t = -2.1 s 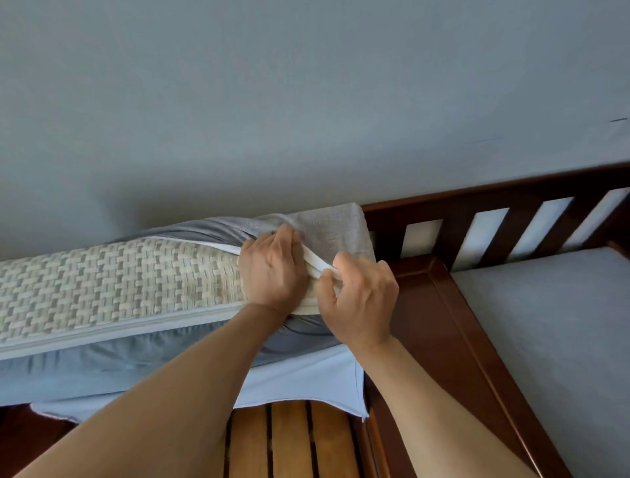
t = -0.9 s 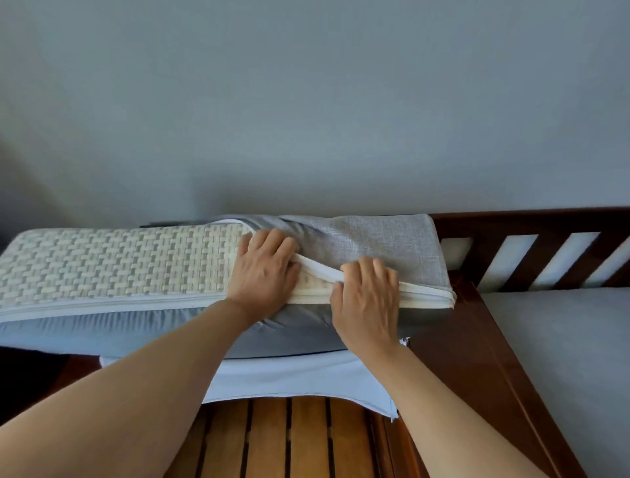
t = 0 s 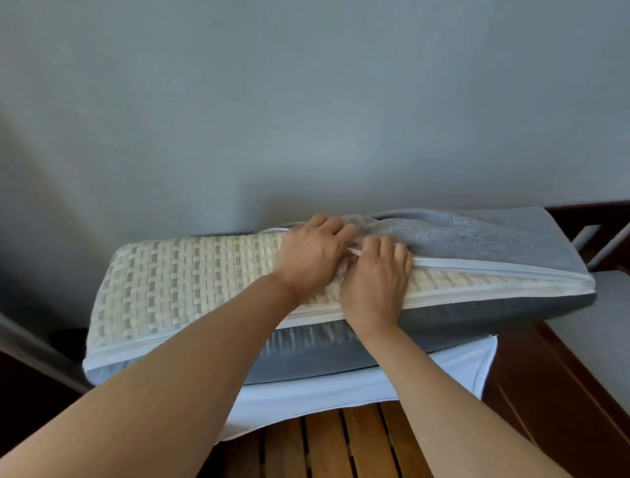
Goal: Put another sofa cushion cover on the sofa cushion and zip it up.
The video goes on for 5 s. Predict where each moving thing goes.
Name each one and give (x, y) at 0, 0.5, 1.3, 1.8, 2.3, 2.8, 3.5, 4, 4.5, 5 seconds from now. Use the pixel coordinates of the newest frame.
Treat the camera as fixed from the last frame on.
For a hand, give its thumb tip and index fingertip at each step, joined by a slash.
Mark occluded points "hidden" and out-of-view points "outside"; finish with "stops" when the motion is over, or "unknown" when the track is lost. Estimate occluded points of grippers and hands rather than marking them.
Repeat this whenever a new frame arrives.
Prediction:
gray zippered cushion cover: (428, 235) (418, 224) (356, 237) (326, 240) (267, 230) (276, 265) (290, 302) (269, 324) (313, 302) (343, 289)
cream woven-pattern sofa cushion: (320, 315) (310, 296) (257, 322) (313, 316) (279, 314) (298, 335) (339, 368) (312, 398) (345, 378) (367, 356)
left hand: (345, 248)/(337, 248) (298, 207)/(292, 215) (209, 232)/(213, 230) (178, 234)/(159, 245) (126, 258)/(98, 267) (102, 277)/(106, 260) (108, 327)/(82, 330) (78, 446)/(57, 447) (150, 420)/(136, 379) (138, 356)/(152, 341)
right hand: (362, 266)/(361, 258) (347, 252)/(351, 244) (261, 269)/(265, 268) (215, 257)/(234, 251) (191, 249)/(195, 252) (193, 298)/(187, 295) (159, 382)/(168, 365) (231, 404)/(195, 399) (211, 405)/(215, 373) (276, 360)/(266, 375)

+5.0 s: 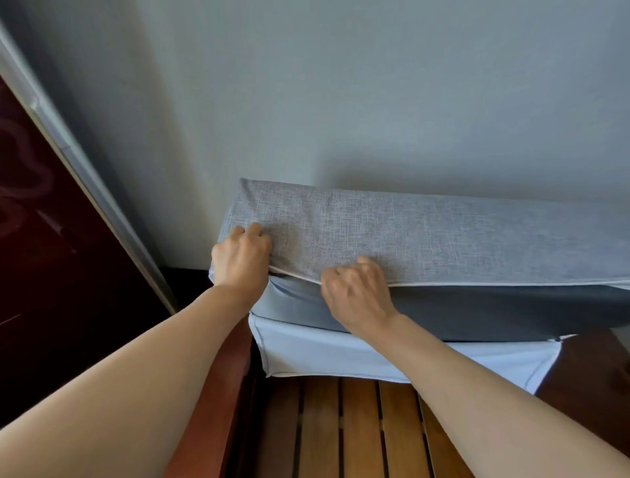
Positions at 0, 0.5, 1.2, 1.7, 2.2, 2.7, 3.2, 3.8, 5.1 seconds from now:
gray zippered cushion cover: (413, 241) (427, 230) (477, 224) (520, 226) (535, 227) (496, 227) (494, 211) (550, 242) (598, 243)
cream woven-pattern sofa cushion: (423, 310) (473, 268) outside outside outside (615, 327) (605, 307) stops
left hand: (244, 266)/(256, 257) (395, 279)/(399, 233) (496, 274)/(510, 248) (599, 280)/(629, 253) (599, 279)/outside (535, 349)/(563, 325) (543, 357)/(535, 346) (594, 322)/(582, 319) outside
right hand: (346, 293)/(340, 297) (462, 275)/(477, 266) outside/(616, 251) outside outside (612, 347)/(605, 329) (594, 360)/(572, 338) (629, 377)/(604, 359) (620, 346)/(608, 336)

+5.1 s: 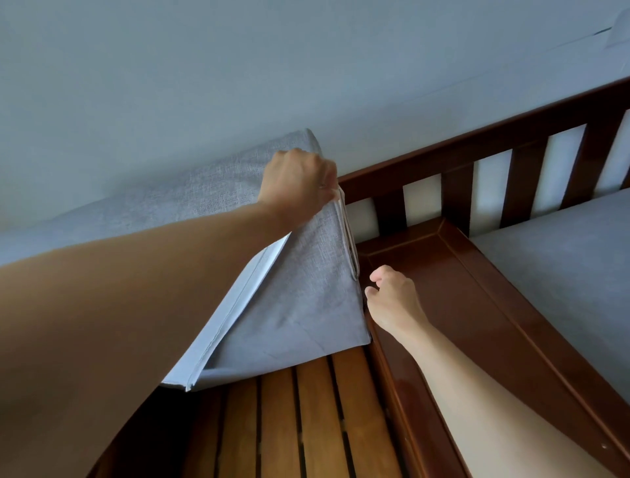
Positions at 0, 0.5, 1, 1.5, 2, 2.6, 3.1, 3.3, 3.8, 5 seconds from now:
gray zippered cushion cover: (212, 197) (204, 207) (197, 206) (198, 204) (184, 206) (162, 205) (160, 207) (148, 206) (149, 215) (139, 276)
left hand: (338, 185)/(332, 184) (335, 187)/(330, 183) (336, 189)/(331, 183) (339, 188)/(331, 183) (336, 187)/(329, 183) (311, 181)/(301, 183) (305, 193)/(296, 195) (310, 189)/(304, 189) (320, 178)/(311, 185) (110, 254)/(115, 257)
right hand: (374, 282)/(373, 273) (374, 290)/(364, 277) (362, 296)/(350, 286) (354, 288)/(345, 274) (350, 223)/(336, 206) (350, 213)/(332, 192) (331, 206)/(333, 179) (321, 197)/(323, 189) (325, 194)/(328, 191) (306, 206)/(300, 186)

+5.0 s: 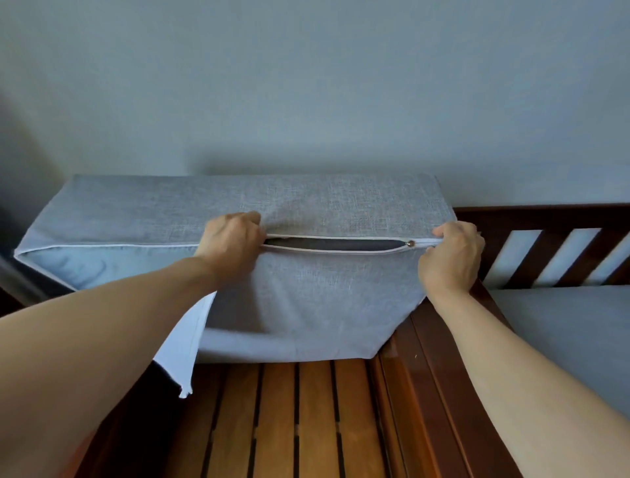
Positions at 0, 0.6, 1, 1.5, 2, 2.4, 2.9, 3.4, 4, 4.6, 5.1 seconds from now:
gray zippered cushion cover: (276, 266) (271, 264) (248, 265) (209, 261) (191, 262) (146, 259) (131, 258) (108, 260) (111, 254) (137, 256) (139, 258)
left hand: (254, 239)/(253, 241) (267, 240)/(257, 238) (257, 239)/(254, 236) (146, 250)/(143, 248) (83, 265)/(75, 258) (37, 257)/(20, 253) (34, 264)/(27, 265) (23, 251)/(16, 253) (25, 254)/(15, 254) (30, 247)/(24, 250) (35, 258)/(13, 262)
right hand: (441, 251)/(437, 232) (410, 266)/(413, 238) (314, 265)/(308, 240) (281, 265)/(284, 244) (148, 268)/(149, 243) (107, 272)/(112, 245) (80, 273)/(80, 248) (44, 274)/(43, 248) (68, 265)/(51, 242) (67, 252)/(49, 248) (65, 252)/(50, 248)

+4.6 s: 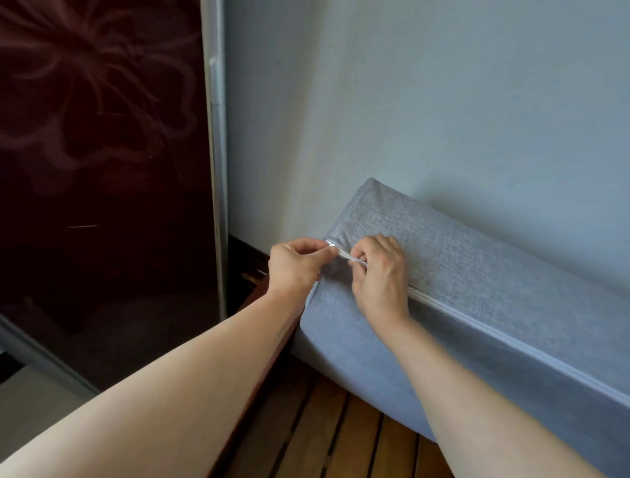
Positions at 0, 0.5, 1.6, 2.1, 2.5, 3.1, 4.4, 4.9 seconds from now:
gray zippered cushion cover: (458, 325) (456, 328) (441, 328) (432, 327) (414, 323) (402, 325) (475, 359) (538, 369)
left hand: (337, 249)/(333, 250) (325, 254)/(316, 255) (322, 257)/(316, 271) (320, 261)/(306, 271) (317, 270)/(303, 282) (312, 287)/(299, 295) (314, 296)/(308, 282) (487, 355)/(531, 288)
right hand: (356, 265)/(356, 261) (354, 263)/(355, 260) (345, 261)/(323, 247) (343, 258)/(330, 242) (329, 285)/(322, 255) (332, 289)/(326, 252) (414, 346)/(392, 299) (566, 393)/(613, 323)

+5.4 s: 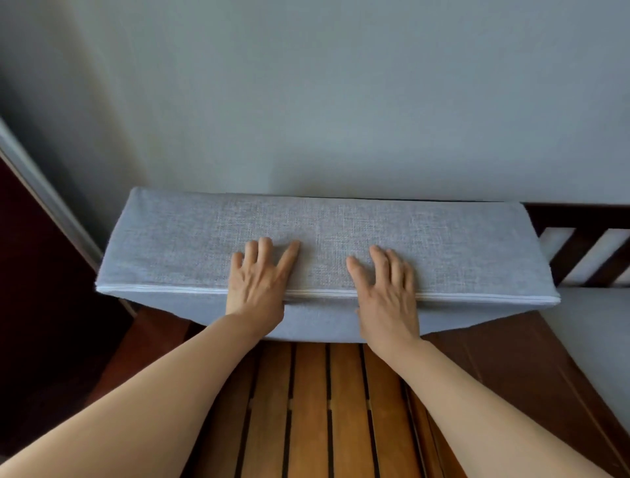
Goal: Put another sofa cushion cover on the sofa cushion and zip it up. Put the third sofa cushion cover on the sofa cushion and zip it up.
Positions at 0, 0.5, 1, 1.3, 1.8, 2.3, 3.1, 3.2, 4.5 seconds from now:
gray zippered cushion cover: (325, 271) (330, 427) outside outside outside outside stops
left hand: (273, 304)/(288, 245) outside/(305, 404) outside/(313, 462) outside outside outside outside outside outside
right hand: (370, 318)/(356, 263) outside/(358, 412) outside outside outside outside outside outside outside

